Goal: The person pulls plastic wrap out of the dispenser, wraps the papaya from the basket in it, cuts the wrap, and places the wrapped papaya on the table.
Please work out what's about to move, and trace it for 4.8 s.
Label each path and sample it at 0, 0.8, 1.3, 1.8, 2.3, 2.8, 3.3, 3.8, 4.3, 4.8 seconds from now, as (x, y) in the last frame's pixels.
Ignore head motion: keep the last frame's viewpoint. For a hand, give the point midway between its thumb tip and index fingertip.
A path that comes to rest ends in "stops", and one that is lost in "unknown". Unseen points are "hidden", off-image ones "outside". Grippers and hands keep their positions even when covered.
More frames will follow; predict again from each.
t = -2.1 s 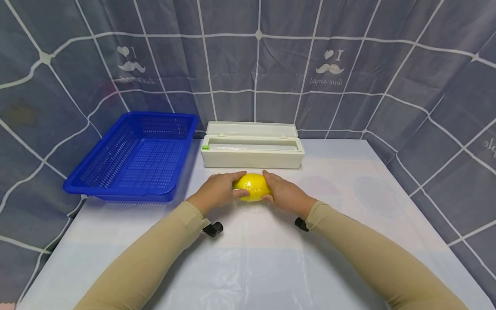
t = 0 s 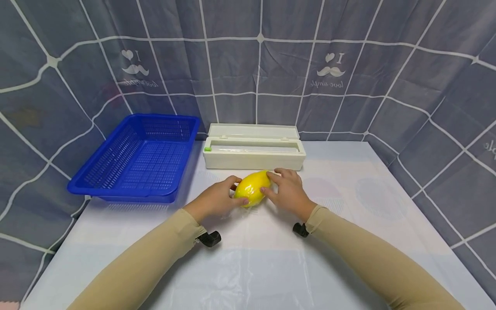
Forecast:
left hand: (244, 192) (241, 201) (242, 205) (243, 216) (242, 224) (245, 225) (246, 219) (245, 208) (244, 201) (247, 195)
right hand: (261, 182) (255, 185) (254, 188) (250, 186) (250, 184) (252, 182) (252, 181) (256, 207) (252, 204) (254, 197)

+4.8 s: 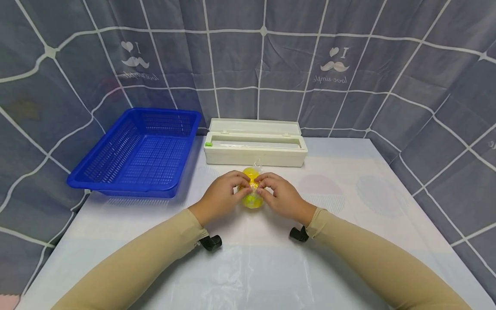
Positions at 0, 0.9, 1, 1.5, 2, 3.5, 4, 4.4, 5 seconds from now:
right hand: (255, 193) (256, 187) (256, 186) (253, 187) (253, 189) (255, 194) (255, 194) (259, 191) (260, 173)

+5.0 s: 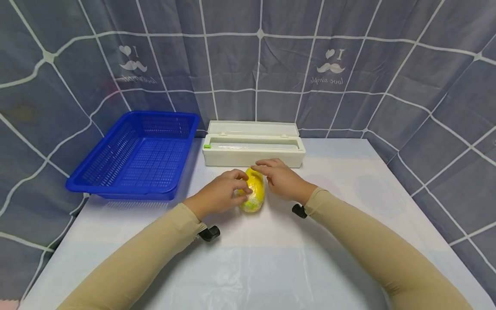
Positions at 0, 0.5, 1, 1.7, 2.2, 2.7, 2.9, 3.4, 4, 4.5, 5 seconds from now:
left hand: (246, 198) (246, 201) (241, 194) (244, 184) (245, 177) (247, 209) (250, 207) (248, 209) (246, 209) (250, 211) (252, 206)
right hand: (259, 174) (265, 176) (269, 178) (266, 182) (260, 184) (262, 181) (263, 183) (257, 194) (258, 207) stops

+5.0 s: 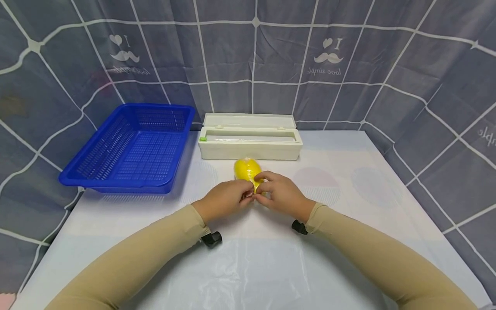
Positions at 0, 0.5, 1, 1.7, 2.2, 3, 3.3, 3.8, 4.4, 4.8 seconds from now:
left hand: (248, 200) (251, 201) (247, 192) (246, 187) (246, 182) (248, 175) (246, 179) (246, 181) stops
right hand: (254, 198) (260, 183) (260, 182) (257, 184) (256, 181) (253, 173) (252, 174) (249, 174) (248, 179) (247, 178)

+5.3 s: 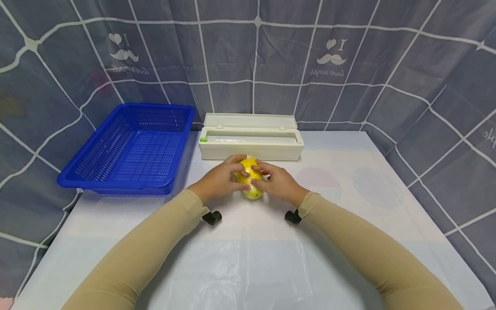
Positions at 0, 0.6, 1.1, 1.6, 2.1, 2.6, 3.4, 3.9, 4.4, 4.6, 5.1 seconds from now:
left hand: (245, 185) (248, 187) (249, 188) (248, 188) (246, 189) (246, 190) (237, 183) (238, 173) (235, 176) (236, 178) (239, 180)

